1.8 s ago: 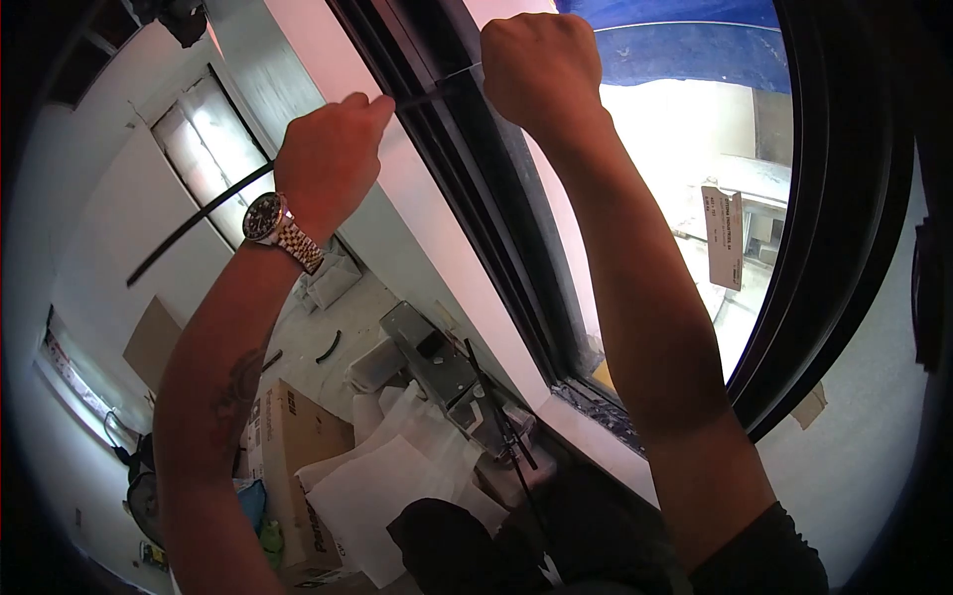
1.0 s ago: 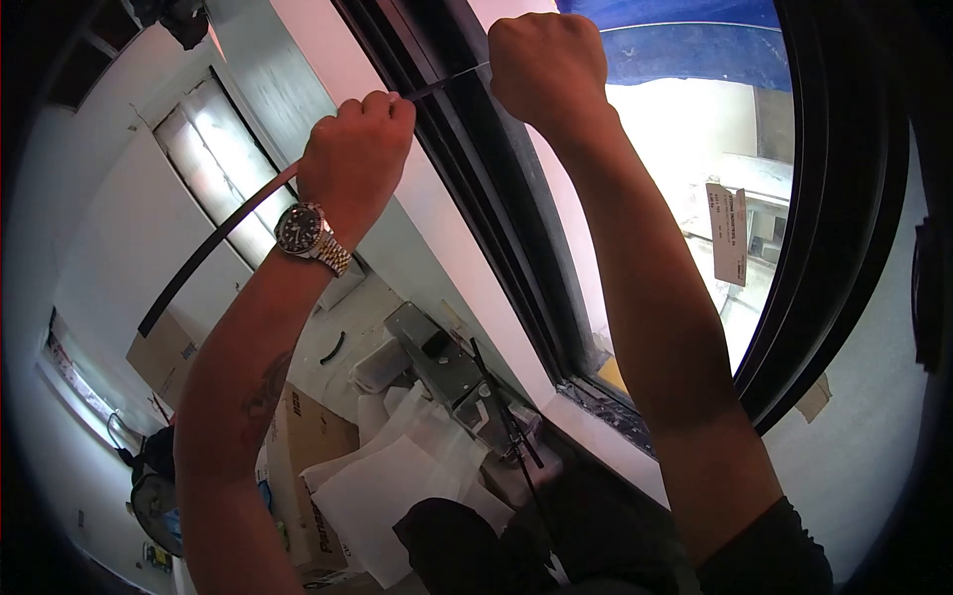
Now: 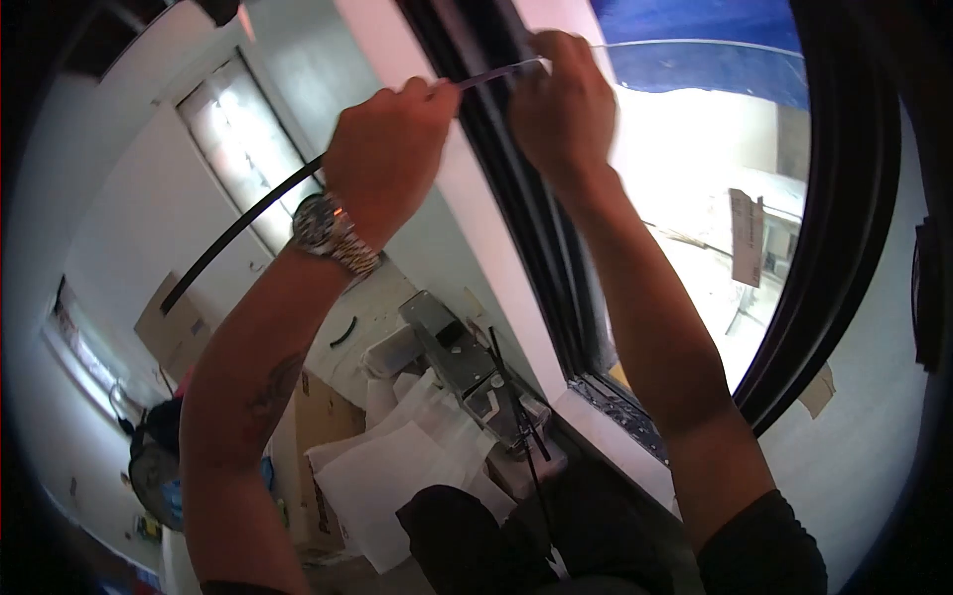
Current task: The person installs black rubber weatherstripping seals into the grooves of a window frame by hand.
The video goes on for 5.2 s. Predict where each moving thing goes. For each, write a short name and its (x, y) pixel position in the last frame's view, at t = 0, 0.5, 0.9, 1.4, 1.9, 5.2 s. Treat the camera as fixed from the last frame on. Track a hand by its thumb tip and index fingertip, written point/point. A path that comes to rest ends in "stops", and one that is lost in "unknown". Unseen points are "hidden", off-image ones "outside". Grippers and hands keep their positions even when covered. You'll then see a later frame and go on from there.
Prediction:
black rubber seal strip: (323, 161) (349, 240) (387, 390) (429, 404) (434, 400) (464, 404)
left hand: (422, 114)/(441, 93) (396, 178)/(392, 166) (392, 375)/(379, 367) (429, 392)/(416, 387) (435, 390)/(419, 385) (466, 396)/(463, 393)
right hand: (538, 75)/(538, 52) (539, 128)/(556, 119) (535, 123)/(557, 119) (519, 111)/(529, 79) (517, 115)/(529, 90) (502, 68)/(504, 60)

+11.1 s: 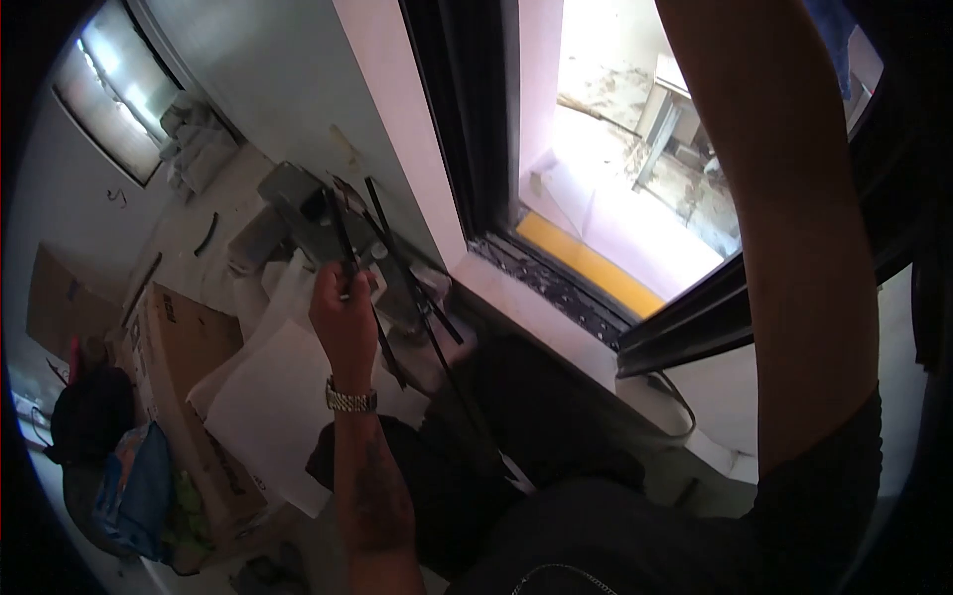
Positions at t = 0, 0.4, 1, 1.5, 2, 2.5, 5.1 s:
long black rubber seal strip: hidden hidden (441, 40) (423, 26) (432, 22) (445, 26) hidden

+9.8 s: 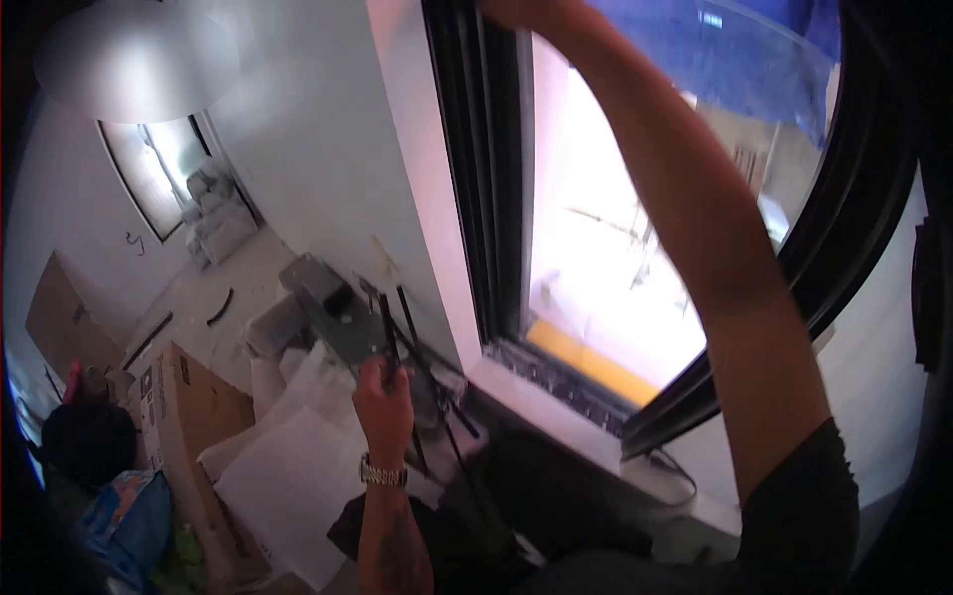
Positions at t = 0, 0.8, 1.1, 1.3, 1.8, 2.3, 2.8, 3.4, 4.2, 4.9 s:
long black rubber seal strip: (474, 178) (483, 183) (483, 183) (483, 183) (483, 183) (483, 183) (483, 183) (483, 183) (488, 177) (514, 170)
right hand: outside (456, 146)/(480, 77) (474, 264)/(502, 244) (484, 317)/(505, 304) (492, 337)/(503, 326) (495, 290)/(487, 304) (493, 245)/(470, 268) (475, 193)/(491, 183) outside outside

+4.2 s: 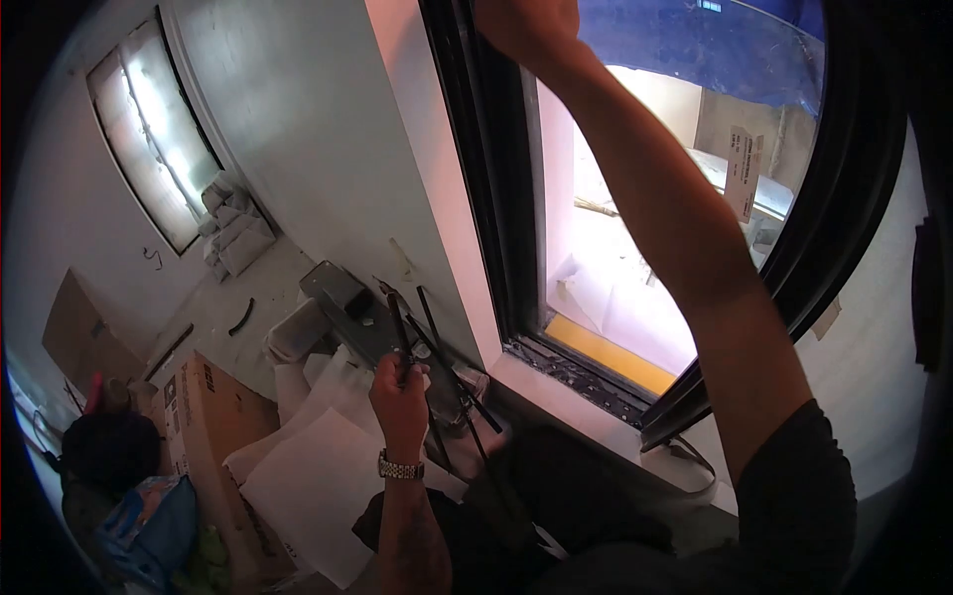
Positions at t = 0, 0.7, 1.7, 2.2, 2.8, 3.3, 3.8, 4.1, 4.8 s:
black rubber seal strip: (407, 369) (415, 367) (405, 369) (418, 377) (437, 390) (383, 397) (392, 400) stops
long black rubber seal strip: (497, 178) (522, 171) (532, 180) (492, 249) (432, 351) (362, 374) (377, 382) stops

